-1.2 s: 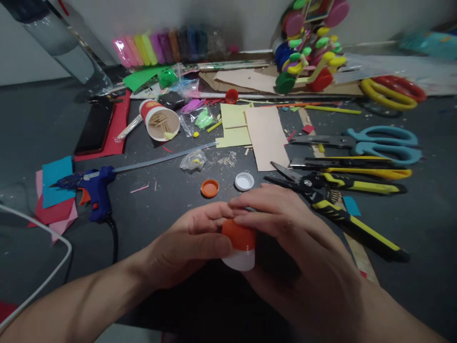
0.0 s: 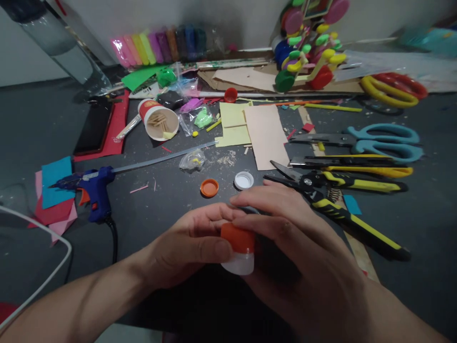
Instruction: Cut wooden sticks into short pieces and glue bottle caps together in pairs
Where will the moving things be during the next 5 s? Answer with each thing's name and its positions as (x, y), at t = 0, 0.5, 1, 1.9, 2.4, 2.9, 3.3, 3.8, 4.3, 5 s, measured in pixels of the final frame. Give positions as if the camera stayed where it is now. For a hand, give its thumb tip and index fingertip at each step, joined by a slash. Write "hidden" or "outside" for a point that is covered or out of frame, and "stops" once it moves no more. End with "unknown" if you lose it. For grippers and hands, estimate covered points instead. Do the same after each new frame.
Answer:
orange and white glued bottle cap pair: (238, 249) (239, 252) (241, 245) (239, 249) (240, 249) (238, 248) (241, 248) (240, 244) (231, 229) (184, 176)
left hand: (236, 250)/(246, 228) (234, 250)/(250, 230) (243, 247)/(261, 229) (243, 254)/(258, 234) (243, 254)/(257, 237) (240, 251)/(254, 231) (238, 244)/(261, 226) (238, 250)/(249, 221) (237, 257)/(237, 196) (192, 173)/(190, 161)
right hand: (246, 246)/(229, 225) (250, 250)/(230, 223) (248, 242)/(230, 221) (247, 249)/(229, 230) (244, 246)/(231, 231) (246, 245)/(230, 224) (250, 243)/(233, 220) (249, 238)/(234, 219) (272, 235)/(254, 219) (241, 255)/(220, 234)

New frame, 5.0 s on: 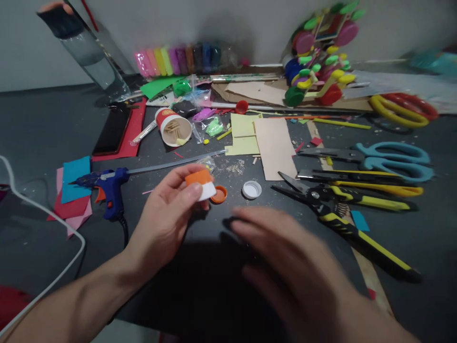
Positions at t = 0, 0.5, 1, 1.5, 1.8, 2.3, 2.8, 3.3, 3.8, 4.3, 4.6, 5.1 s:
orange and white glued bottle cap pair: (201, 185) (178, 165) (153, 154) (196, 180) (195, 190) stops
orange bottle cap: (218, 194) (218, 194) (218, 194) (218, 194) (218, 194) (235, 209) (236, 224) (234, 226) (235, 227) (234, 230) (237, 236) (238, 229)
left hand: (207, 182)/(205, 170) (179, 157)/(179, 150) (145, 144)/(161, 144) (203, 180)/(201, 170) (204, 188)/(205, 187) (214, 195)/(213, 181) (231, 212)/(241, 210) (232, 215)/(236, 209) (234, 234)/(235, 207) (233, 231)/(236, 210) (238, 249)/(239, 214) (236, 240)/(247, 220)
right hand: (249, 263)/(230, 241) (262, 249)/(247, 206) unknown

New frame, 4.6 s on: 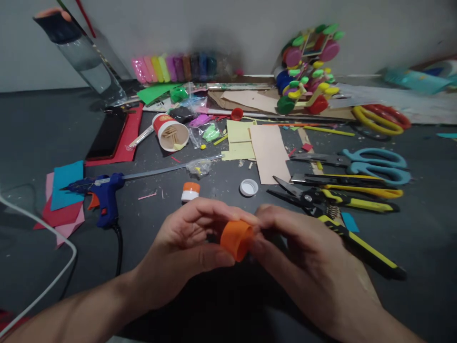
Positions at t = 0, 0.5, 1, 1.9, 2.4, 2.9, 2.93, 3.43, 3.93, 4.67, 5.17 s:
orange bottle cap: (236, 240) (237, 233) (224, 229) (246, 233) (239, 237) (239, 235) (239, 234) (228, 248) (243, 239) (241, 251) (244, 263)
left hand: (239, 253)/(239, 218) (235, 244)/(245, 224) (223, 240)/(226, 217) (240, 242)/(242, 217) (238, 244)/(240, 238) (226, 238)/(239, 234) (223, 233)/(235, 228) (226, 229)/(232, 230) (244, 273)/(253, 213) (247, 269)/(249, 239) (256, 291)/(257, 249)
right hand: (251, 233)/(255, 252) (256, 220)/(243, 228) (252, 214)/(245, 209) (246, 241)/(245, 221) (248, 241)/(235, 233) (243, 243)/(238, 229) (244, 242)/(241, 225) (227, 265)/(223, 242) (252, 240)/(220, 250) (258, 229)/(251, 218) (253, 246)/(240, 251)

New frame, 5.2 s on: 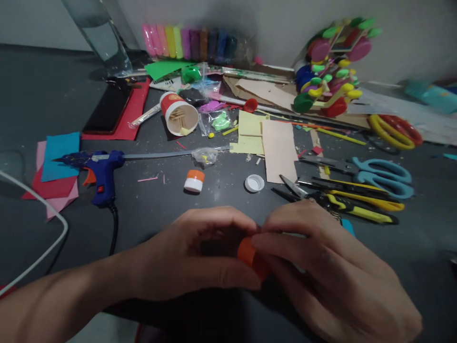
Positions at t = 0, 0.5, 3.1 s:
left hand: (262, 288)/(266, 247) (265, 269)/(260, 250) unknown
right hand: (262, 243)/(249, 246) (269, 236)/(254, 244) unknown

